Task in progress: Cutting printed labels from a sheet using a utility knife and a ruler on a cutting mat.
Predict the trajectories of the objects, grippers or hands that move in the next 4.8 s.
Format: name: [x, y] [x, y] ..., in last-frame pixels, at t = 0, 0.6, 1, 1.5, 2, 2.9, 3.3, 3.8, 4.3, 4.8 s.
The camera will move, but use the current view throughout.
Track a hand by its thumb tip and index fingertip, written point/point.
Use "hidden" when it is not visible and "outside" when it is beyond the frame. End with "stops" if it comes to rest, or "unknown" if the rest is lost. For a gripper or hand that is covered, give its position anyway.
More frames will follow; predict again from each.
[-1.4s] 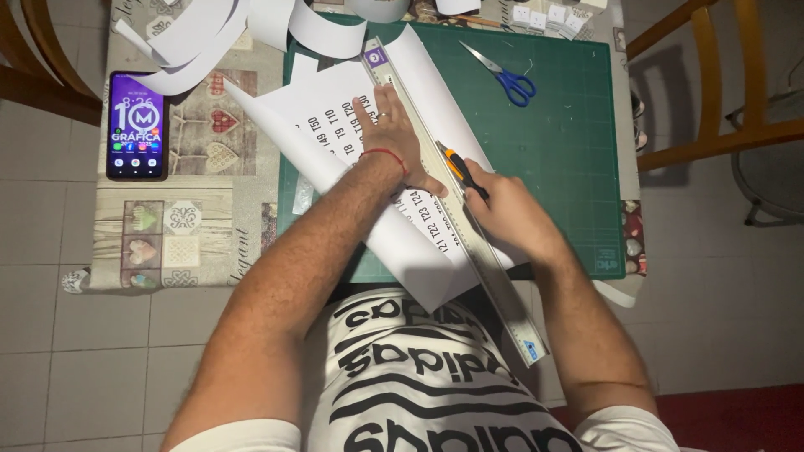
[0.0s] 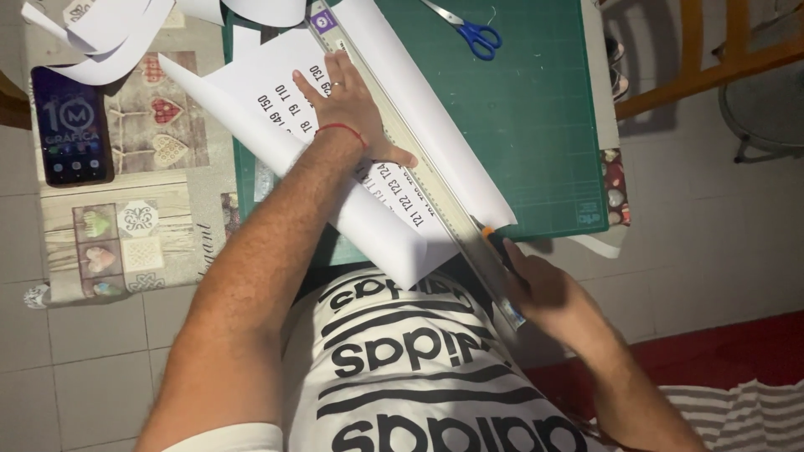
orange and black utility knife: [500, 251] [533, 274] [527, 199] [519, 176] [533, 220] [506, 253] [492, 258] [499, 253] [510, 258] [536, 263]
long ruler with purple label: [416, 166] [416, 166] [416, 166] [416, 166] [416, 166] [441, 180] [449, 185] [413, 154] [421, 155] [444, 141]
large printed label sheet: [345, 157] [345, 157] [345, 157] [340, 163] [385, 134] [385, 134] [385, 134] [350, 153] [336, 178] [363, 151]
long blank paper strip: [430, 113] [430, 113] [430, 113] [423, 110] [383, 87] [177, 88] stops
left hand: [416, 172]/[352, 69] [413, 173]/[354, 69] [414, 171]/[352, 68] [423, 135]/[379, 93] [418, 179]/[404, 134] [191, 147]/[138, 124] [395, 194]/[383, 160] [431, 242]/[392, 209] [340, 234]/[315, 195] [407, 219]/[368, 151]
right hand: [505, 276]/[506, 247] [542, 298]/[538, 254] [515, 213]/[530, 220] [497, 199]/[506, 191] [471, 238]/[497, 234] [481, 252]/[493, 260] [470, 278]/[491, 250] [473, 275]/[499, 260] [481, 271]/[499, 255] [498, 273]/[529, 256]

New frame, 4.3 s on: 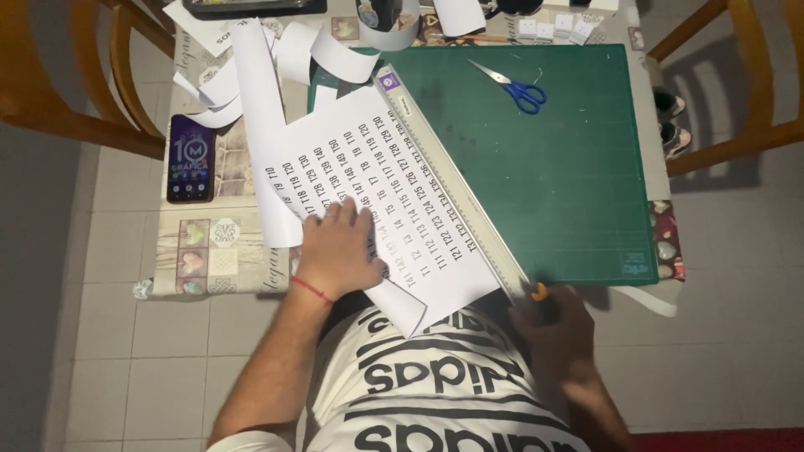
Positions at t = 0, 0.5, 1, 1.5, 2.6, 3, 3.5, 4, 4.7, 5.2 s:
orange and black utility knife: [543, 300] [570, 308] [629, 324] [669, 352] [689, 354] [719, 375] [622, 317] [577, 280] [570, 260] [553, 286]
long ruler with purple label: [462, 196] [485, 185] [549, 154] [584, 164] [605, 169] [607, 178] [424, 174] [467, 152] [476, 150] [452, 168]
large printed label sheet: [383, 211] [410, 189] [419, 181] [436, 186] [441, 187] [455, 228] [483, 212] [459, 193] [456, 182] [441, 183]
left hand: [381, 260]/[364, 224] [443, 253]/[413, 189] [420, 234]/[450, 185] [478, 281]/[470, 201] [465, 242]/[468, 220] [437, 269]/[439, 263] [418, 225]/[423, 223] [391, 201]/[403, 198] [423, 237]/[410, 156] [424, 207]/[395, 156]
right hand: [512, 310]/[532, 297] [529, 314]/[564, 300] [647, 310]/[628, 292] [594, 321]/[644, 329] [604, 316]/[657, 333] [618, 325]/[681, 343] [559, 325]/[578, 298] [537, 280]/[569, 281] [539, 268]/[561, 247] [522, 292]/[550, 277]

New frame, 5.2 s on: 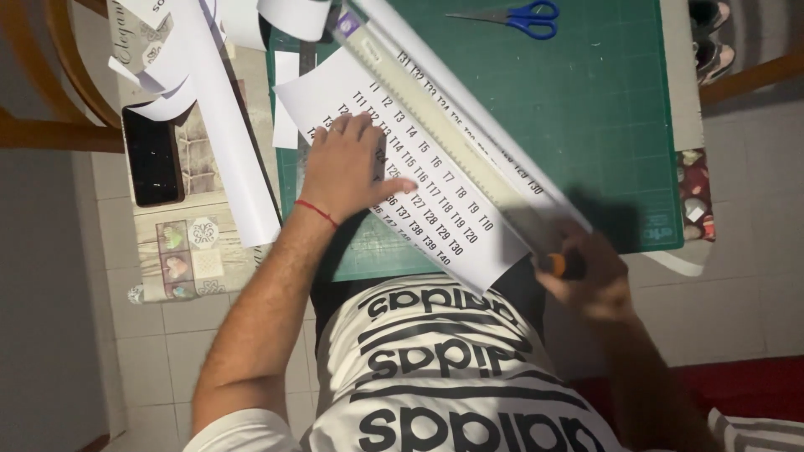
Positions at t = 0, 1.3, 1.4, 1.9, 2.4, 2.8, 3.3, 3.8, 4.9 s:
orange and black utility knife: [564, 265] [535, 143] [518, 136] [429, 78] [420, 78] [421, 82] [420, 82] [418, 82] [413, 84]
long ruler with purple label: [446, 136] [439, 177] [440, 177] [429, 175] stops
left hand: [415, 189]/[379, 131] [422, 137]/[366, 70] [421, 137]/[366, 71] [412, 141]/[357, 76] [403, 141]/[350, 80] stops
right hand: [530, 274]/[561, 255] [522, 153]/[531, 148] [511, 150]/[521, 142] [438, 97]/[427, 67] [431, 88]/[420, 68] [433, 89]/[423, 73] [432, 90]/[422, 73] [433, 91]/[421, 73] [425, 93]/[416, 78]

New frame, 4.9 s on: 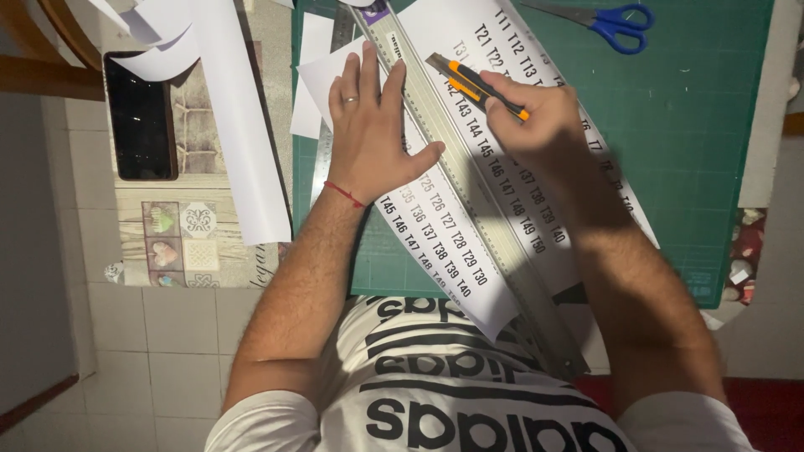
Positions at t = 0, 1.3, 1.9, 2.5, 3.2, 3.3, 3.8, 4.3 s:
orange and black utility knife: [477, 87] [459, 91] [502, 130] [580, 281] [587, 286] [589, 287] [588, 287] [586, 300]
left hand: [441, 147]/[401, 65] [453, 151]/[421, 57] [445, 170]/[415, 52] [438, 177]/[414, 51] stops
right hand: [493, 103]/[480, 78] [480, 115]/[463, 78] [513, 153]/[507, 112] [594, 298]/[618, 327] [607, 300]/[605, 300] [608, 301]/[605, 301] [604, 300]/[611, 307] [615, 316]/[620, 343]

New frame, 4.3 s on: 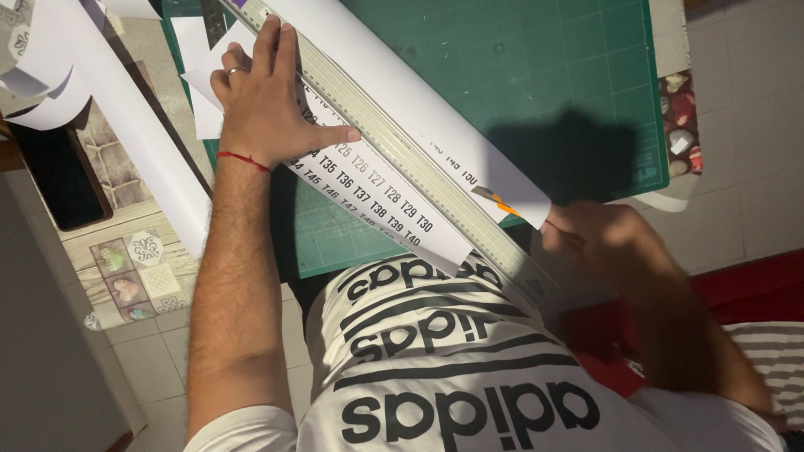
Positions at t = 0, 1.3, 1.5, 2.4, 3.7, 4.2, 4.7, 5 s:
orange and black utility knife: [528, 216] [534, 155] [496, 107] outside [333, 44] [360, 74] [393, 100] [412, 118]
left hand: [355, 139]/[285, 25] [371, 136]/[283, 21] [372, 138]/[285, 23] [391, 136]/[304, 29] [396, 143]/[298, 31] stops
right hand: [557, 223]/[569, 248] [540, 184]/[545, 146] [508, 136]/[509, 90] [310, 13]/outside [348, 64]/[337, 21] [374, 96]/[365, 52] [403, 124]/[398, 78] [423, 140]/[419, 95]

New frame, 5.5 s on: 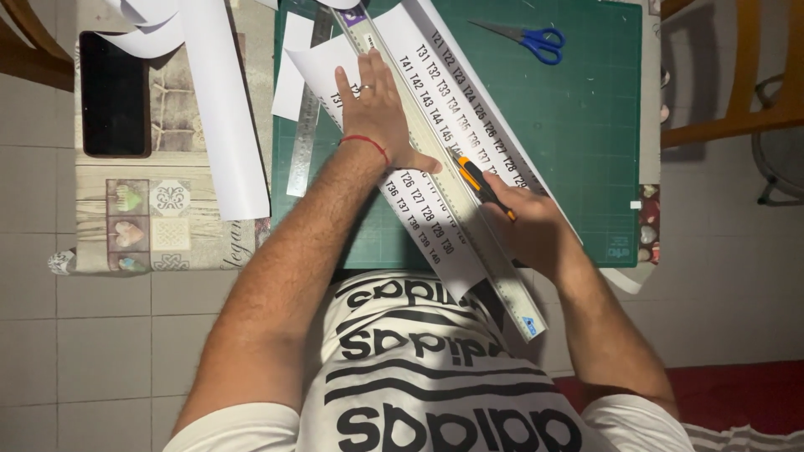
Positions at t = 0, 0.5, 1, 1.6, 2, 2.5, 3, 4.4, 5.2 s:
orange and black utility knife: [482, 187] [500, 215] [520, 252] [544, 297] [546, 306] [618, 286] [582, 191] [591, 200] [591, 200]
narrow printed label sheet: hidden hidden hidden [509, 138] [509, 138] [509, 138] [509, 138] outside outside
left hand: [440, 179]/[388, 66] [439, 179]/[386, 63] [439, 180]/[387, 66] [438, 179]/[386, 64] [436, 179]/[385, 64] [437, 173]/[387, 61] [436, 150]/[415, 114] outside outside
right hand: [492, 210]/[489, 173] [503, 227]/[491, 228] [530, 283]/[526, 241] [554, 329]/[548, 287] [561, 346]/[552, 297] [612, 306]/[626, 262] [582, 210]/[600, 182] [510, 266]/[516, 231] [496, 302]/[520, 258]

